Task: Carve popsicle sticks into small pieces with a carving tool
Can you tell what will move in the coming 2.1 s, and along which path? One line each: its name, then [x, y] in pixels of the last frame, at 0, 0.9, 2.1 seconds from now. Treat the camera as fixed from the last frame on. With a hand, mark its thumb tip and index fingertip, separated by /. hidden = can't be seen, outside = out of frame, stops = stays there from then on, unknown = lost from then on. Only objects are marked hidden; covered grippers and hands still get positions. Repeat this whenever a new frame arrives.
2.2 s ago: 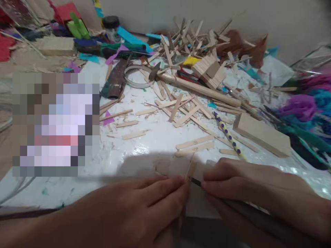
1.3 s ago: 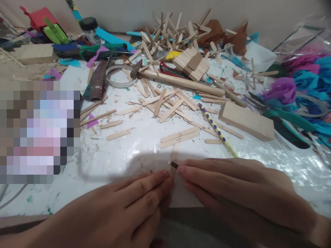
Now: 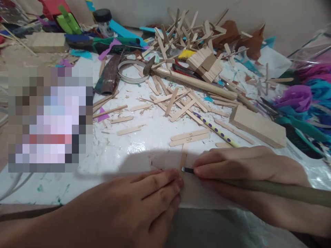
carving tool with olive wooden handle: [256, 186] [262, 181] [262, 209]
left hand: [169, 224]/[179, 201] [168, 189]/[167, 190] [170, 186]/[170, 190]
right hand: [203, 179]/[195, 184] [205, 176]/[212, 178] [208, 179]/[205, 191]

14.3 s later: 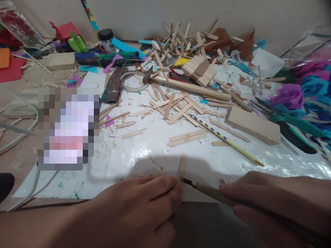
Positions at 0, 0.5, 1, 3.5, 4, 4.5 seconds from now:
carving tool with olive wooden handle: hidden hidden [241, 195] [241, 192] [241, 186] [236, 177]
left hand: [180, 211]/[180, 213] [179, 206]/[178, 210] [188, 231]/[190, 208] [178, 217]/[181, 216] [175, 205]/[180, 204] [167, 189]/[170, 188]

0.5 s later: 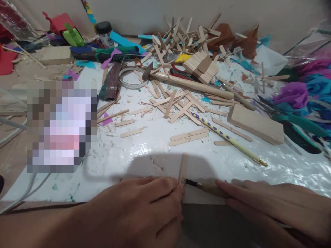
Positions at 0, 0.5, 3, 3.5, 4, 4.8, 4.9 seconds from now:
carving tool with olive wooden handle: hidden [243, 196] [244, 194] [244, 187] [239, 178] hidden hidden
wooden popsicle stick: [183, 179] [181, 179] [182, 179] [183, 176] [179, 179] [175, 176] [175, 175]
left hand: [182, 210]/[179, 212] [189, 234]/[191, 210] [180, 221]/[182, 219] [176, 209]/[181, 206] [168, 191]/[171, 189] [155, 179]/[159, 201] [155, 180]/[159, 201]

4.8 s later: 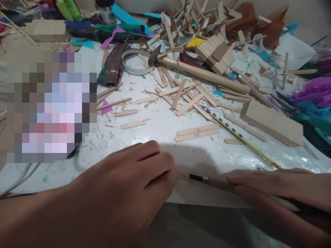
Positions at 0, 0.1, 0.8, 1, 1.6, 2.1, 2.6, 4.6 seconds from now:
carving tool with olive wooden handle: hidden hidden [246, 191] [246, 190] [245, 191] [244, 191] [248, 194] [310, 176]
wooden popsicle stick: [181, 175] [181, 174] [180, 175] [179, 175] [178, 174] [177, 173] [178, 173] [198, 185]
left hand: [159, 178]/[162, 201] [159, 178]/[163, 201] [172, 178]/[164, 191] [171, 177]/[165, 191] [170, 176]/[170, 185] [169, 176]/[168, 189] [168, 177]/[170, 185] [175, 204]/[180, 205]

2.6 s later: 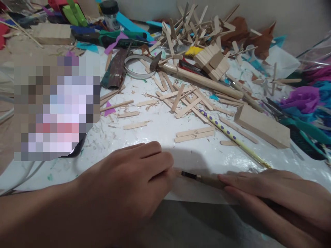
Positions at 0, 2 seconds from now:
carving tool with olive wooden handle: [241, 191] [292, 173]
wooden popsicle stick: [177, 172] [196, 183]
left hand: [169, 175]/[170, 183] [175, 201]/[179, 202]
right hand: [233, 189]/[216, 183] [270, 169]/[264, 167]

